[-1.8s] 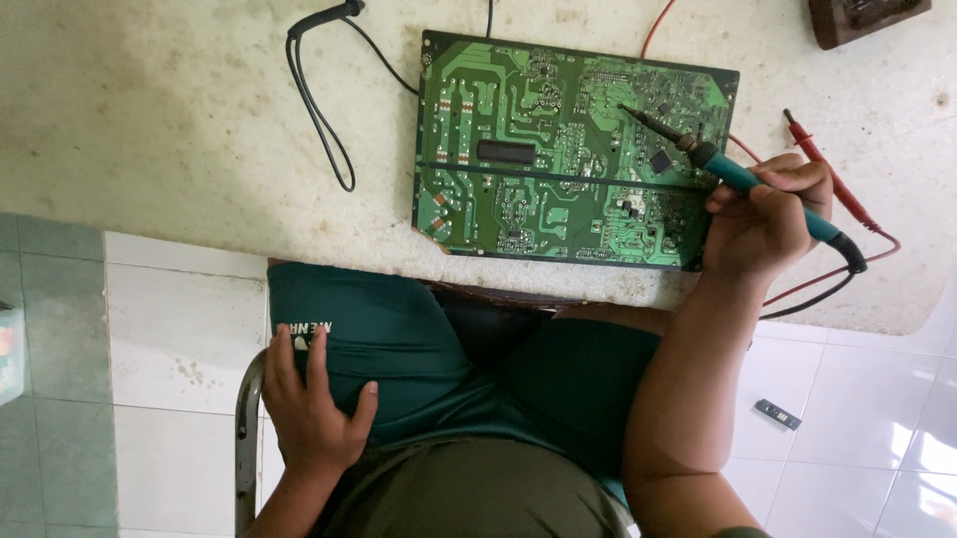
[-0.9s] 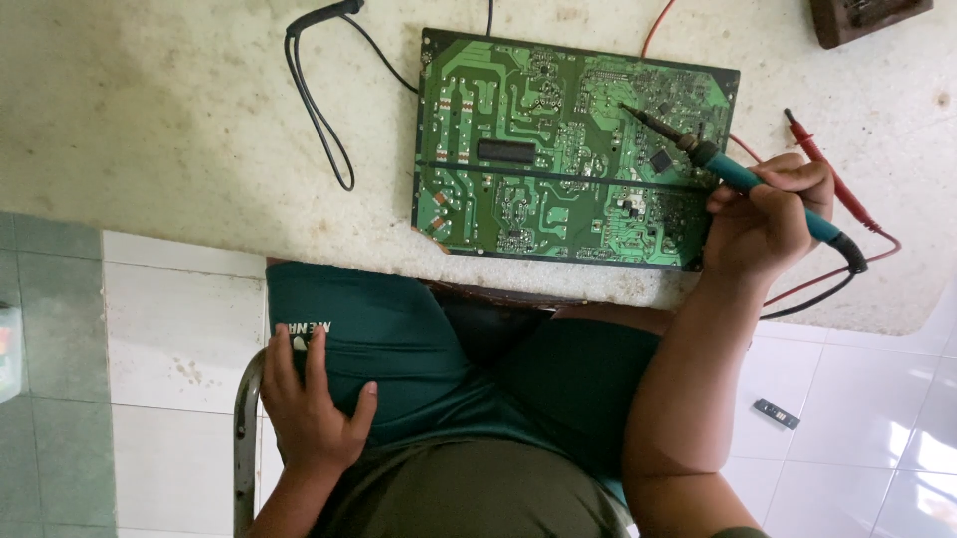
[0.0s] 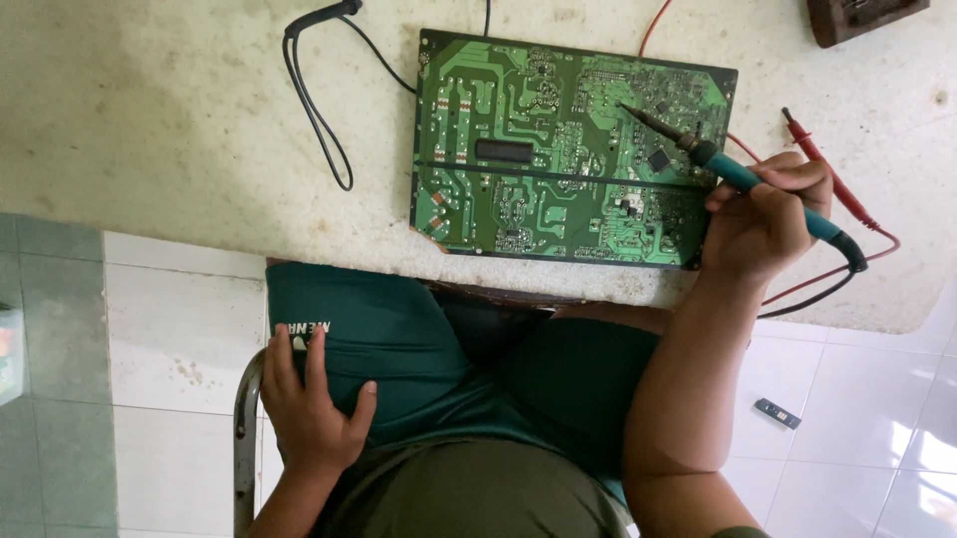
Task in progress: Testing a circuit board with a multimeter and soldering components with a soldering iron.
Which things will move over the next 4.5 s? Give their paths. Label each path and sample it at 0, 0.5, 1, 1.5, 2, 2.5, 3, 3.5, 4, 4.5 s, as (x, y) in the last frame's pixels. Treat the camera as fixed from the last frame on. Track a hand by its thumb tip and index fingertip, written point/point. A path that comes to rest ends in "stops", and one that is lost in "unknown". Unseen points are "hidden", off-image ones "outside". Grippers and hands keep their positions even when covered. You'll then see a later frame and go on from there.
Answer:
teal soldering iron: (734, 175) (761, 177) (777, 164) stops
left hand: (368, 381)/(319, 330) (367, 382)/(318, 331) (369, 382)/(319, 331) (370, 383)/(318, 332) (369, 381)/(320, 330) (338, 362)/(286, 322) (432, 83)/(415, 43) outside outside outside
right hand: (755, 195)/(768, 194) (790, 204)/(798, 205) (808, 186)/(803, 204) (808, 189)/(806, 196) (808, 189)/(806, 196) (804, 189)/(804, 196) (799, 191)/(805, 192) (799, 186)/(812, 182) (796, 185)/(811, 177) (790, 192)/(804, 188)

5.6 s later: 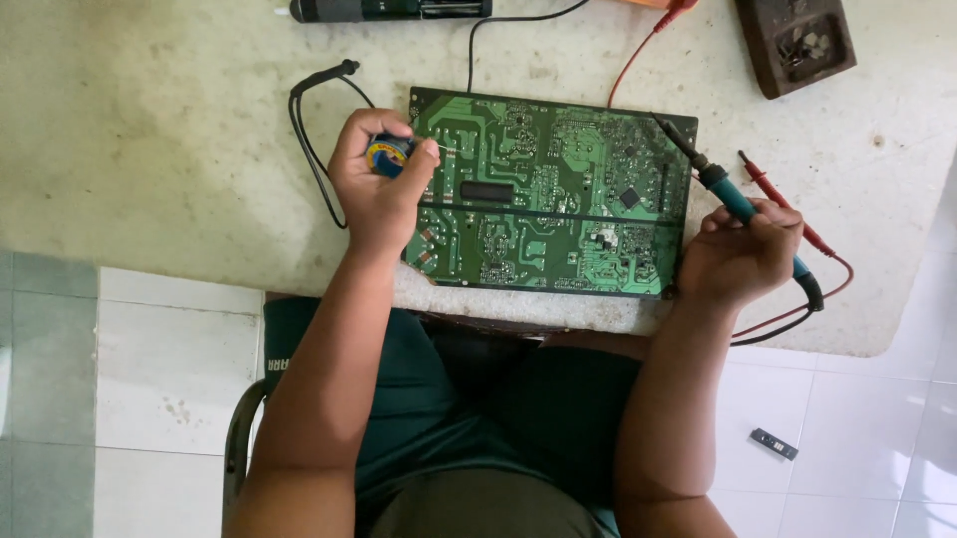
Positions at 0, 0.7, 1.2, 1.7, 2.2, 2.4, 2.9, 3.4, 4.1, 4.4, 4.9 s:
teal soldering iron: (734, 202) (733, 221) (661, 221) (659, 244) (645, 240) (642, 240) (635, 241) (634, 242) (627, 250) stops
blue and yellow solder wire spool: (390, 155) (389, 159) (403, 165) (398, 209) stops
left hand: (431, 140)/(406, 141) (430, 146)/(412, 146) (441, 154)/(426, 152) (439, 191)/(420, 198) stops
right hand: (757, 222)/(763, 225) (763, 249)/(768, 239) (688, 237)/(685, 226) (690, 254)/(686, 246) (677, 251)/(673, 241) (679, 251)/(671, 242) (668, 251)/(664, 244) (668, 254)/(664, 244) (648, 255)/(647, 249) stops

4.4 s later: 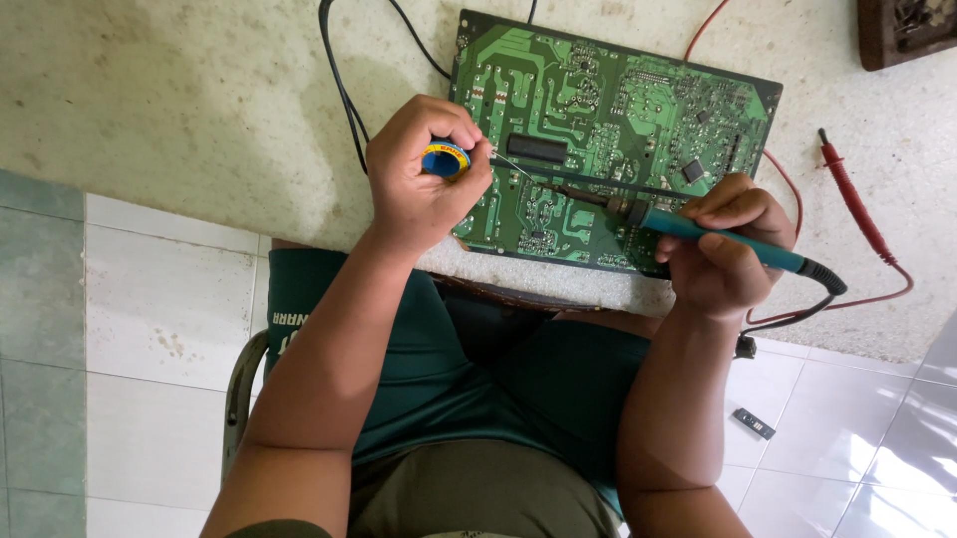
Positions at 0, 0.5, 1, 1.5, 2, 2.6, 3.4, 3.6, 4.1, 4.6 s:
teal soldering iron: (685, 229) (685, 228) (686, 228) (685, 229) (686, 228) (698, 222) (707, 221) stops
blue and yellow solder wire spool: (443, 158) (444, 157) (444, 156) (444, 157) (443, 157) (429, 161) (389, 219) (385, 217) (429, 209) hidden
left hand: (488, 139)/(468, 148) (490, 137)/(469, 146) (485, 138)/(468, 147) (488, 138)/(468, 147) (488, 138)/(468, 147) (473, 141)/(457, 145) (432, 227)/(429, 219) (426, 214)/(429, 214) (480, 193)/(483, 182) (466, 176)/(464, 173)
right hand: (706, 240)/(708, 231) (705, 239)/(706, 230) (705, 238)/(707, 229) (705, 238)/(706, 229) (706, 237)/(708, 228) (730, 236)/(726, 223) (738, 237)/(739, 226) stops

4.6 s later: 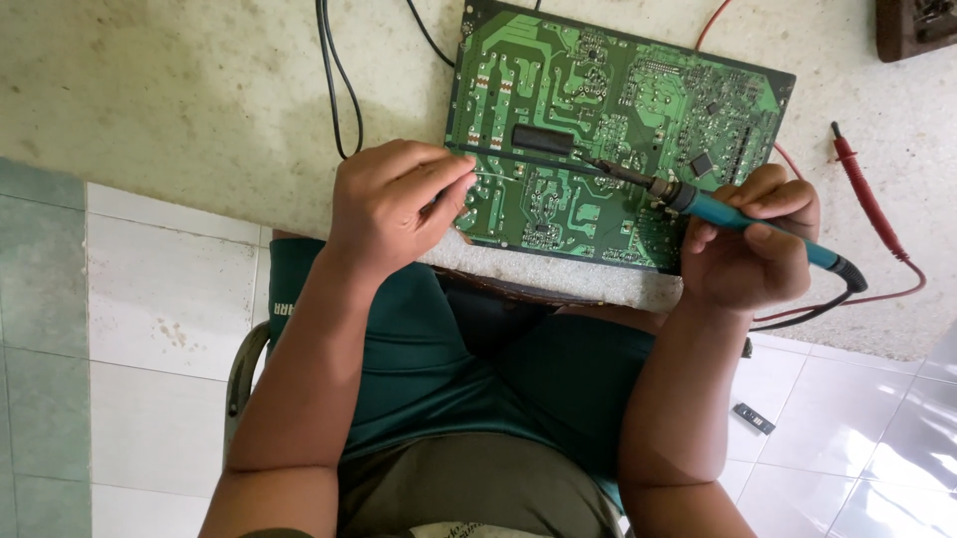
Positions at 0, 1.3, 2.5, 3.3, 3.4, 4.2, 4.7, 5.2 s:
teal soldering iron: (718, 212) (706, 218) (690, 224) stops
right hand: (752, 233)/(754, 221) (742, 235)/(739, 227) (716, 237)/(717, 228) stops

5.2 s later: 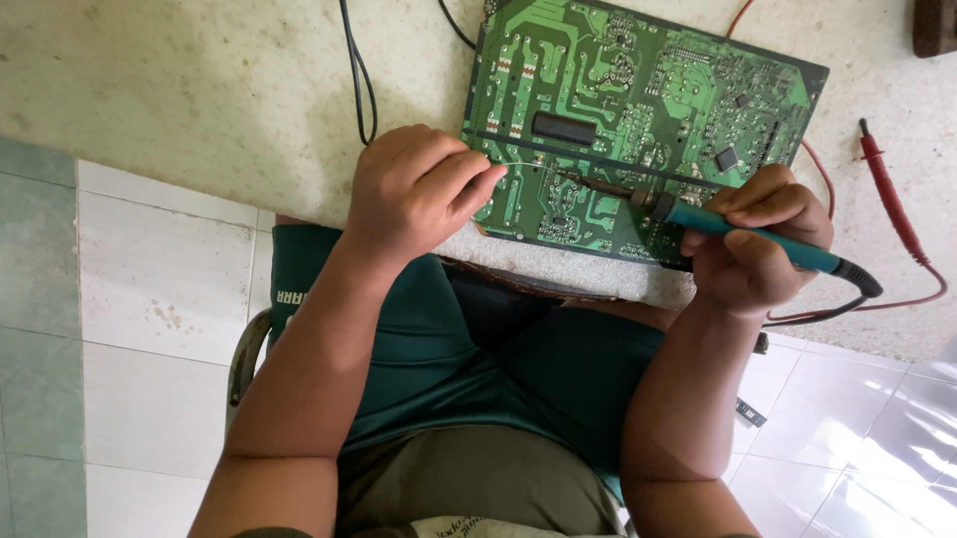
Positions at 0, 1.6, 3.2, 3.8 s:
teal soldering iron: (710, 223) outside outside outside
left hand: (500, 158)/(480, 168) (476, 156)/(458, 158) (468, 147)/(454, 150) (470, 150)/(452, 153)
right hand: (735, 234)/(740, 228) outside outside unknown

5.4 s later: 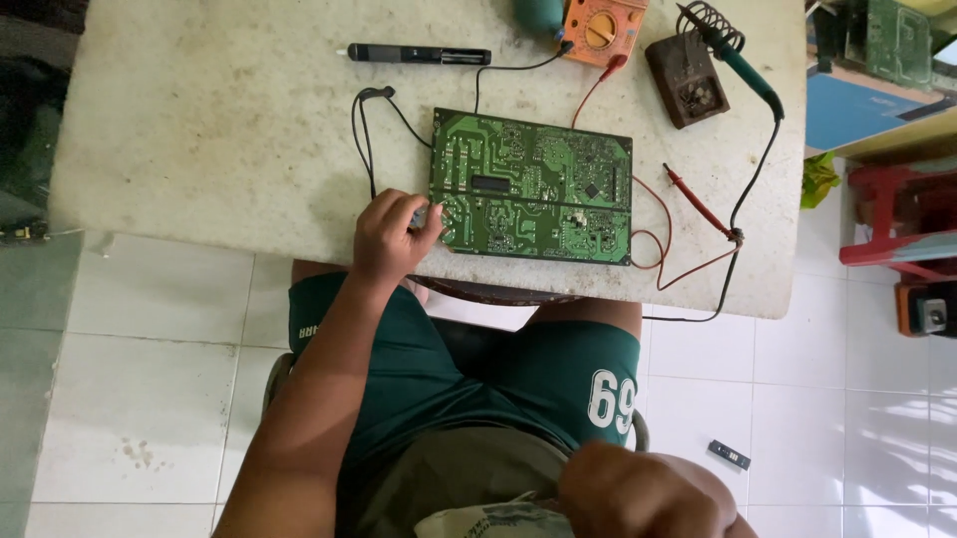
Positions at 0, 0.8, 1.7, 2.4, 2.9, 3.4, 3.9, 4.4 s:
blue and yellow solder wire spool: (420, 218) (496, 319) (502, 325) (497, 335) (503, 324) (518, 326) (529, 345) (528, 345)
left hand: (437, 205)/(425, 207) (495, 323)/(494, 317) (505, 336)/(499, 310) (505, 344)/(507, 324) (501, 323)/(500, 309) (519, 328)/(514, 321) (529, 349)/(521, 349) (540, 346)/(536, 341)
right hand: outside (514, 323)/(507, 305) (520, 335)/(518, 328) (514, 344)/(512, 337) (517, 340)/(518, 334) (522, 345)/(539, 329) (514, 360)/(526, 323) (517, 356)/(527, 324)

